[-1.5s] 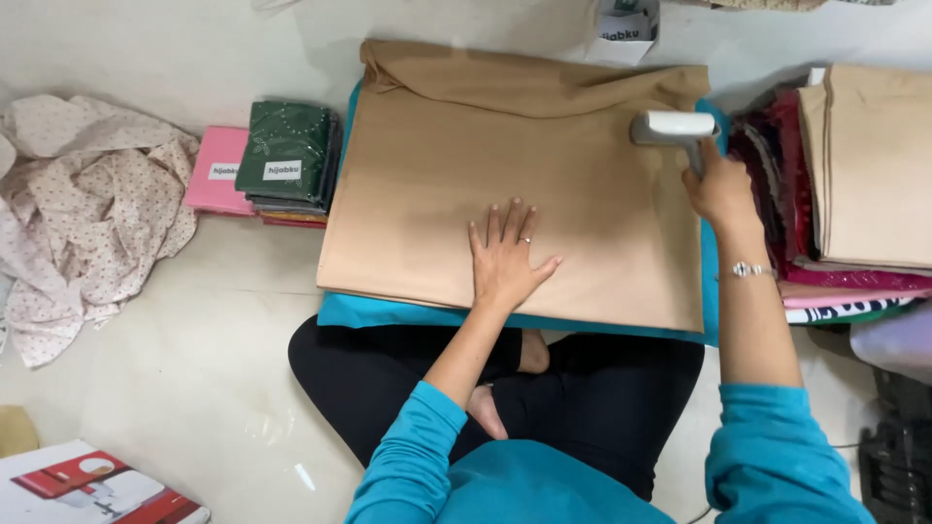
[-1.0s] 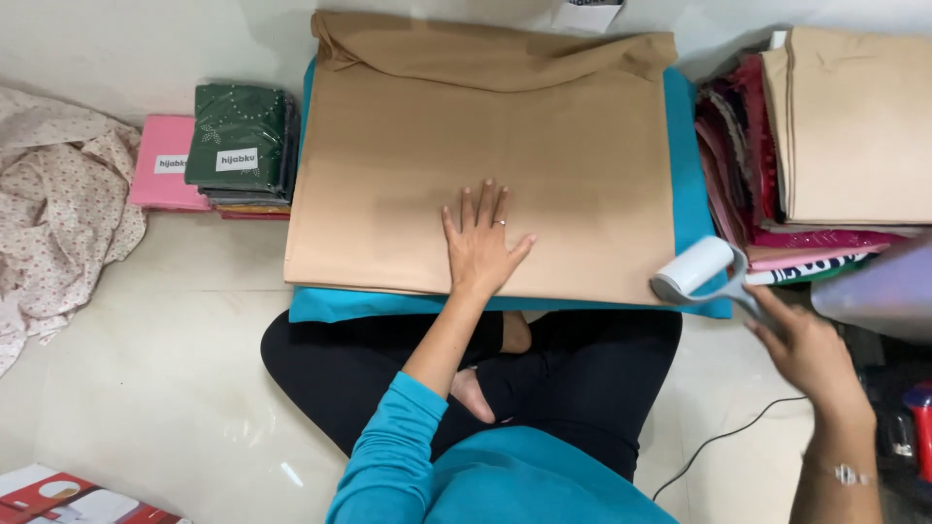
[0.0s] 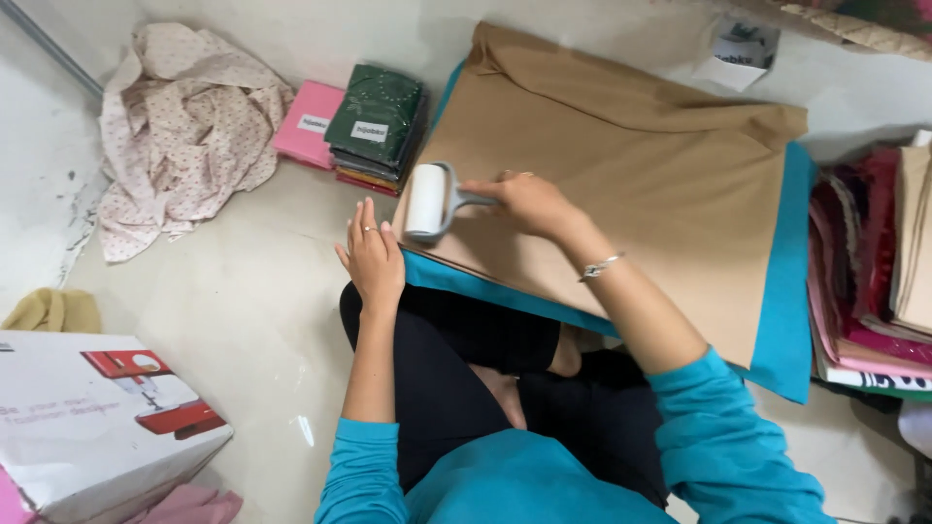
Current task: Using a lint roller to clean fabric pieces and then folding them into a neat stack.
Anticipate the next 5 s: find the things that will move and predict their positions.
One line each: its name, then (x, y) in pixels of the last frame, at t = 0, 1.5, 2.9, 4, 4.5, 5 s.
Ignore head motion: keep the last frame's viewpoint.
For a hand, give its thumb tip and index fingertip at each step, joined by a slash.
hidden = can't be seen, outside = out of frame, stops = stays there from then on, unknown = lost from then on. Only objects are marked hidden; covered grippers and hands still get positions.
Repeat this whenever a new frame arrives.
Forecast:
white and gray lint roller: (441, 201) (536, 251) (693, 330) (770, 361) (695, 280) (478, 227)
left hand: (385, 228)/(369, 201) (509, 210)/(502, 189) (562, 264)/(537, 207) (560, 262)/(532, 204) (514, 250)/(492, 205) (416, 229)/(391, 201)
right hand: (495, 214)/(462, 189) (586, 282)/(565, 248) (708, 390)/(719, 351) (784, 424)/(804, 383) (764, 319)/(737, 278) (536, 249)/(502, 221)

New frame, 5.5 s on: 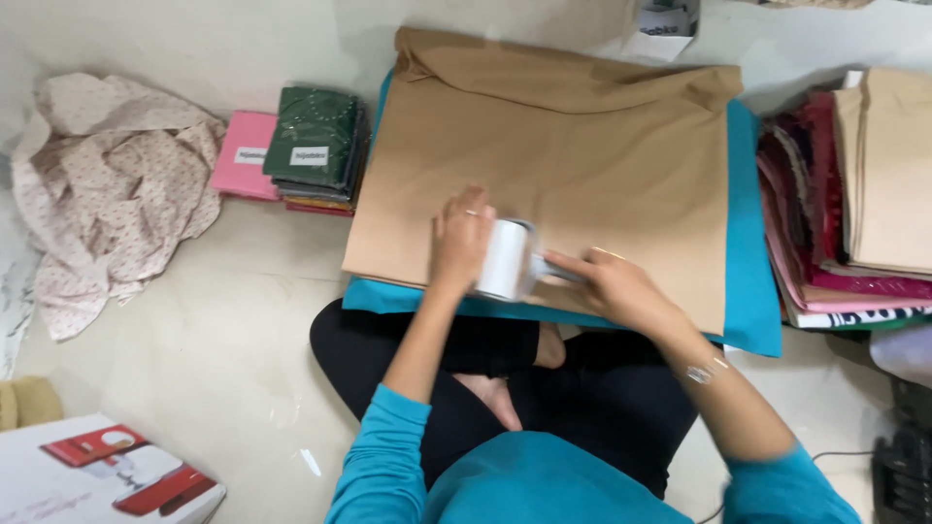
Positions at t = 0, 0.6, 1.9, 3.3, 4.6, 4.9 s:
white and gray lint roller: (518, 263) (684, 207) (701, 146) outside hidden hidden
tan fabric piece with red tag: (546, 180) (546, 180) (546, 180) (546, 180) (552, 195) (568, 195)
left hand: (492, 210)/(488, 191) (541, 250)/(520, 204) (540, 250)/(524, 208) (537, 248)/(518, 203) (466, 148)/(449, 133) (427, 50)/(390, 37)
right hand: (579, 291)/(548, 256) (705, 262)/(708, 219) (691, 200)/(702, 169) outside (713, 107)/(758, 82) (724, 94)/(748, 72)

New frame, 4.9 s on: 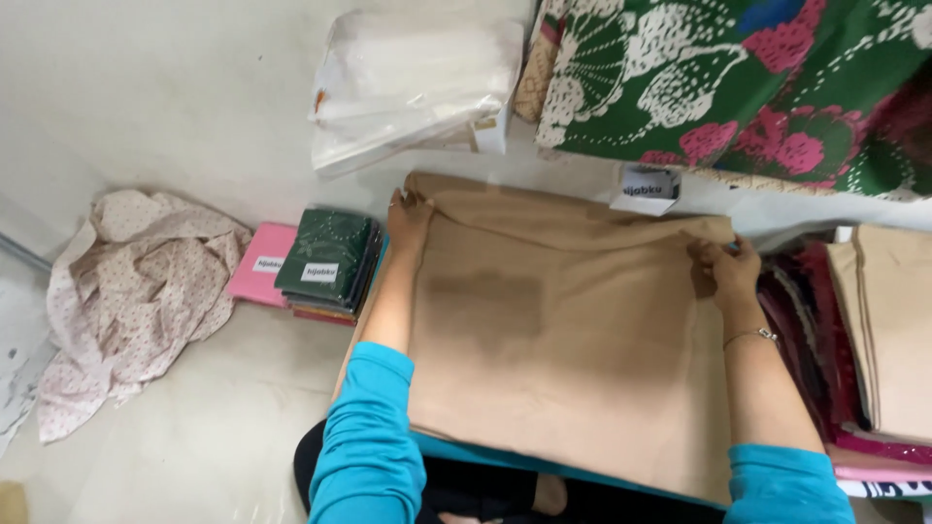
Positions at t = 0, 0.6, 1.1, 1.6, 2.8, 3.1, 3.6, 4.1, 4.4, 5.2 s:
tan fabric piece with red tag: (561, 332) (563, 341) (552, 362) (557, 368) outside outside (587, 427) (566, 406) (563, 380) (562, 373)
left hand: (431, 204)/(401, 189) (403, 175)/(404, 178) (408, 248)/(402, 251) (417, 223)/(406, 222) (212, 392)/(192, 377) (129, 359)/(112, 353) (409, 257)/(404, 251) (425, 281)/(404, 260) (412, 293)/(399, 257) (409, 269)/(405, 234)
right hand: (709, 251)/(729, 231) (756, 233)/(751, 233) (706, 318)/(704, 321) (714, 283)/(727, 287) outside outside (827, 358)/(830, 350) (756, 375)/(760, 373) (766, 386)/(763, 399) (745, 395)/(759, 387)

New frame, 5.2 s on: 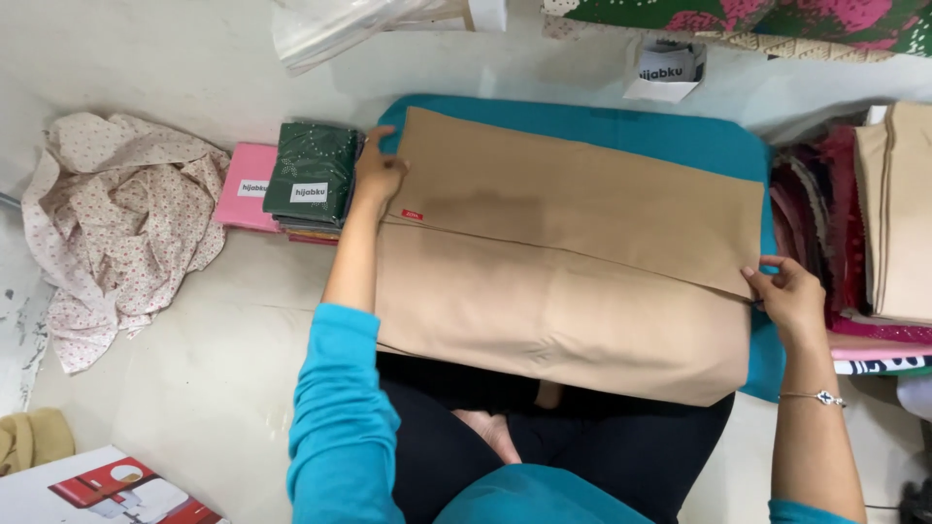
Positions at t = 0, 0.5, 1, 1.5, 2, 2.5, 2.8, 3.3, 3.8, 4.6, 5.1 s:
white and gray lint roller: outside outside outside outside outside (886, 219) (721, 243) (732, 214) (740, 229) (738, 266) (735, 217)
left hand: (399, 170)/(392, 131) (484, 173)/(474, 136) (524, 172)/(515, 143) (457, 164)/(433, 136) (474, 206)/(454, 171) stops
right hand: (748, 271)/(762, 263) (840, 233)/(847, 217) (539, 174)/(545, 146) (757, 213)/(771, 199) outside (829, 286)/(877, 249) (706, 285)/(727, 255) (707, 252)/(733, 226) (709, 262)/(736, 233) (716, 306)/(740, 277) (714, 254)/(740, 226)

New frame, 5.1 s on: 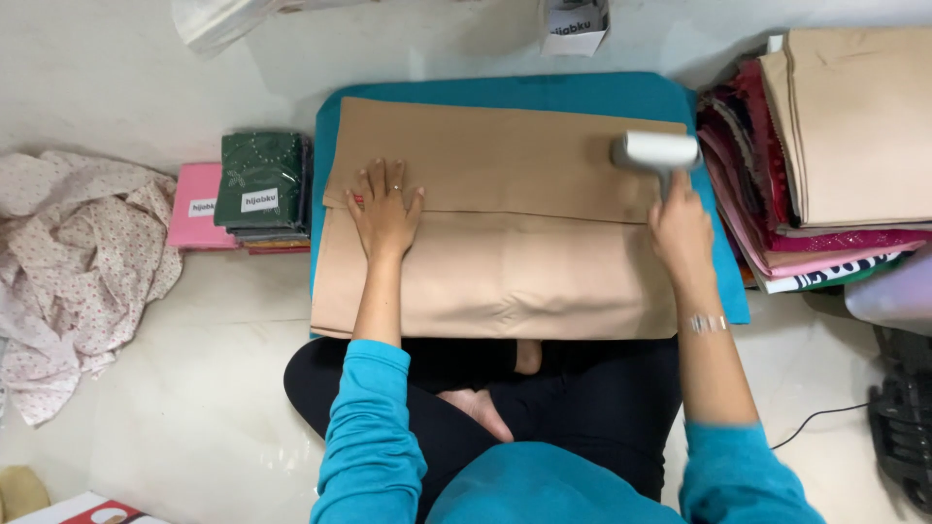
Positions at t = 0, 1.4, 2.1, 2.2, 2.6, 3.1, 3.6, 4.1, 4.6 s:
white and gray lint roller: (661, 157) (624, 172) (596, 206) (589, 182) (569, 128) (571, 166) (536, 177) (515, 123) (545, 200)
left hand: (421, 193)/(400, 166) (389, 209)/(374, 183) (390, 212)/(373, 187) (388, 209)/(373, 186) (384, 209)/(371, 186) (374, 208)/(357, 185) (372, 211)/(352, 185) stops
right hand: (659, 204)/(677, 173) (625, 215)/(640, 185) (594, 259)/(610, 224) (590, 232)/(604, 196) (567, 175)/(584, 143) (574, 213)/(584, 177) (541, 232)/(550, 195) (525, 172)/(532, 139) (576, 250)/(570, 211)

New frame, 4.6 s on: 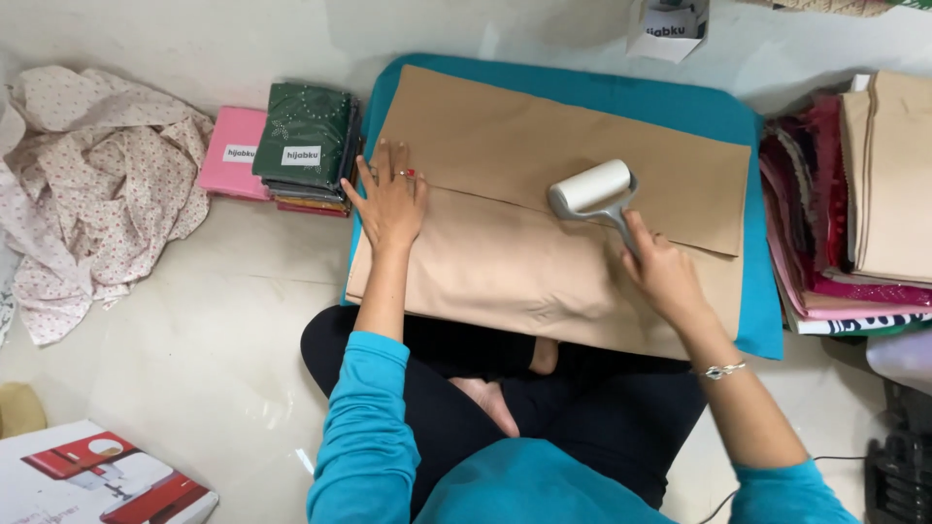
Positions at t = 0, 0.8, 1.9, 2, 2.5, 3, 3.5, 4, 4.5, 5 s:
white and gray lint roller: (599, 198) (422, 101) (523, 155) (579, 178) (551, 150) (586, 143) (715, 205) (681, 223) (431, 199) (590, 282)
left hand: (418, 179)/(401, 147) (411, 181)/(384, 149) (404, 177)/(375, 150) (411, 173)/(374, 150) (414, 172)/(397, 144) (414, 171)/(395, 142) (416, 171)/(390, 139) (368, 249)/(347, 226) (356, 275)/(350, 278) (349, 275)/(345, 277)
right hand: (625, 255)/(627, 214) (472, 120)/(446, 92) (580, 176)/(555, 147) (646, 205)/(617, 169) (600, 177)/(584, 148) (629, 183)/(621, 155) (759, 253)/(753, 212) (736, 270)/(728, 225) (487, 230)/(456, 198) (650, 319)/(623, 282)

